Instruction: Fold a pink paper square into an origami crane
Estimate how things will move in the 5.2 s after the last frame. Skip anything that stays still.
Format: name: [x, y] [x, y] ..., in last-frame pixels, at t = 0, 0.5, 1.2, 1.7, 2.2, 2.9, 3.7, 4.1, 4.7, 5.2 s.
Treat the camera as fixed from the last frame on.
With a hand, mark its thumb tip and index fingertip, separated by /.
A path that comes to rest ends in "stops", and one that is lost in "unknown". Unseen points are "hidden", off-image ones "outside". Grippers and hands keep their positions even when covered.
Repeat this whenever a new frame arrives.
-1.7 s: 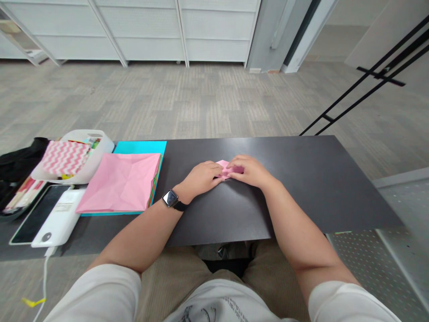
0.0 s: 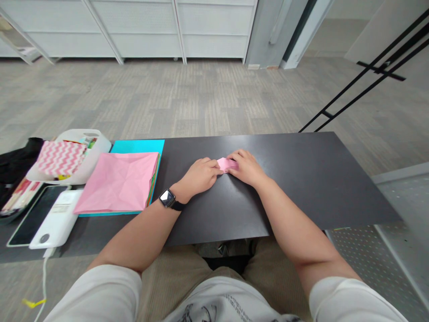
left hand: [216, 174]/[224, 174] [222, 181]/[224, 175] [221, 178]/[224, 175] [214, 175]/[212, 178] [226, 183]/[232, 172] [219, 172]/[222, 164] [219, 170]/[221, 169] [219, 171]/[222, 171] [218, 171]/[222, 170] [217, 173]/[225, 174]
right hand: [228, 170]/[226, 160] [234, 171]/[233, 155] [226, 169]/[225, 157] [227, 169]/[224, 157] [232, 162]/[226, 159] [232, 173]/[220, 171] [228, 170]/[224, 171] [228, 170]/[227, 172] [227, 169]/[226, 167] [225, 169]/[222, 161]

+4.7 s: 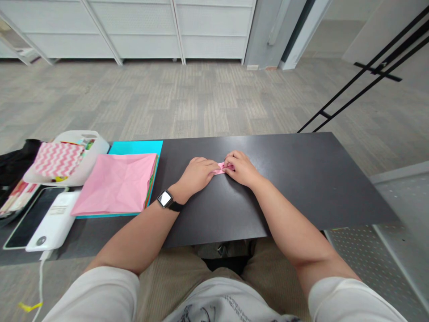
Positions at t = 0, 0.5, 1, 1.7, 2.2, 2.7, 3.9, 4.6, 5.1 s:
folded pink origami paper: [221, 167] [223, 166] [224, 167] [222, 168] [219, 168] [219, 168] [220, 173] [221, 168] [218, 149]
left hand: [216, 172]/[220, 171] [215, 174]/[223, 174] [213, 174]/[221, 175] [212, 176]/[224, 176] [208, 175]/[215, 178] [208, 170]/[213, 174] [218, 170]/[219, 172] [218, 170]/[219, 170] [210, 156]/[208, 162]
right hand: [225, 169]/[225, 168] [223, 170]/[220, 162] [230, 169]/[229, 156] [225, 170]/[220, 164] [225, 170]/[220, 164] [225, 170]/[221, 164] [224, 171]/[221, 170] [225, 168]/[224, 169] [236, 153]/[242, 141]

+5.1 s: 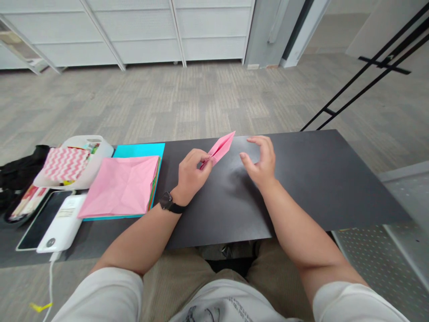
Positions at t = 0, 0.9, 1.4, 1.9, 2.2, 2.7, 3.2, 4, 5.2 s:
folded pink origami paper: [219, 150] [218, 161] [220, 169] [217, 167] [217, 167] [221, 167] [222, 166] [225, 171] [226, 176]
left hand: [211, 158]/[209, 163] [215, 165]/[218, 162] [219, 168]/[219, 164] [216, 167]/[217, 162] [218, 167]/[220, 163] [220, 168]/[222, 166] [222, 167]/[221, 168] [228, 173]/[216, 179] [230, 175]/[219, 181]
right hand: [237, 154]/[243, 142] [224, 165]/[223, 163] [224, 168]/[223, 164] [225, 166]/[219, 166] [224, 167]/[219, 167] [225, 164]/[223, 165] [225, 166]/[223, 167] [220, 171]/[222, 169] [242, 143]/[236, 145]

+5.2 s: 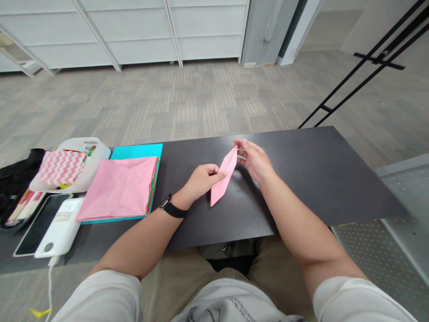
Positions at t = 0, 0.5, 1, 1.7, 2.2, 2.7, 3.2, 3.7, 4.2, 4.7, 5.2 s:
left hand: [229, 174]/[218, 180] [226, 170]/[220, 164] [210, 167]/[223, 161] [222, 179]/[227, 179] [223, 181]/[227, 180] [221, 176]/[221, 177] [220, 172]/[222, 161] [221, 174]/[224, 170] [222, 173]/[227, 169] [220, 173]/[225, 169] [218, 173]/[218, 160]
right hand: [240, 141]/[234, 143] [219, 165]/[224, 162] [222, 164]/[225, 155] [230, 174]/[225, 163] [232, 170]/[225, 175] [226, 178]/[227, 178] [225, 173]/[227, 173] [225, 172]/[222, 161] [226, 172]/[223, 163] [228, 173]/[226, 159] [226, 168]/[226, 165]

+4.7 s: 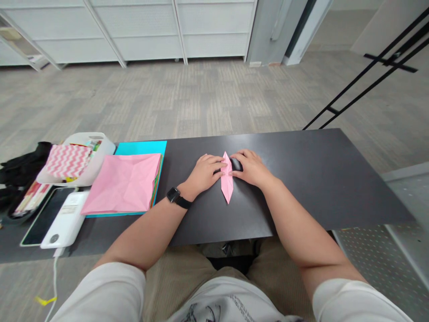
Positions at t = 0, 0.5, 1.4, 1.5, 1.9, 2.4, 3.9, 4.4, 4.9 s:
folded pink origami paper: [227, 177] [226, 176] [227, 176] [226, 176] [227, 175] [224, 166] [225, 171] [229, 160] [226, 171]
left hand: [224, 172]/[229, 169] [221, 172]/[222, 160] [222, 174]/[223, 161] [222, 174]/[223, 160] [222, 172]/[222, 161] [224, 164]/[219, 149] [225, 167]/[227, 167] [222, 166]/[225, 157] [221, 166]/[221, 163]
right hand: [231, 173]/[229, 159] [229, 168]/[230, 164] [231, 173]/[232, 156] [230, 173]/[232, 157] [230, 168]/[231, 165] [229, 162]/[230, 163] stops

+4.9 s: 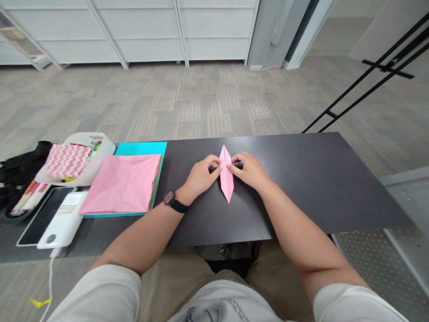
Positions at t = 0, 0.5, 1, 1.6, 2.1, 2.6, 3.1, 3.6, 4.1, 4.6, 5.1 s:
folded pink origami paper: [226, 173] [226, 179] [226, 178] [226, 166] [225, 166] [225, 167] [224, 167] [225, 167] [224, 166] stops
left hand: [221, 168]/[221, 165] [216, 178]/[228, 179] [223, 182]/[225, 182] [223, 176]/[224, 174] [222, 174]/[224, 165] [222, 174]/[226, 171] [221, 174]/[226, 170] [221, 175]/[226, 169] [224, 174]/[220, 159] stops
right hand: [229, 166]/[231, 165] [230, 171]/[227, 173] [235, 171]/[226, 175] [228, 175]/[225, 175] [227, 173]/[229, 172] [228, 173]/[225, 164] [228, 175]/[227, 165] [228, 175]/[226, 165] [227, 176]/[228, 160] [227, 172]/[229, 166] [228, 169]/[231, 164]

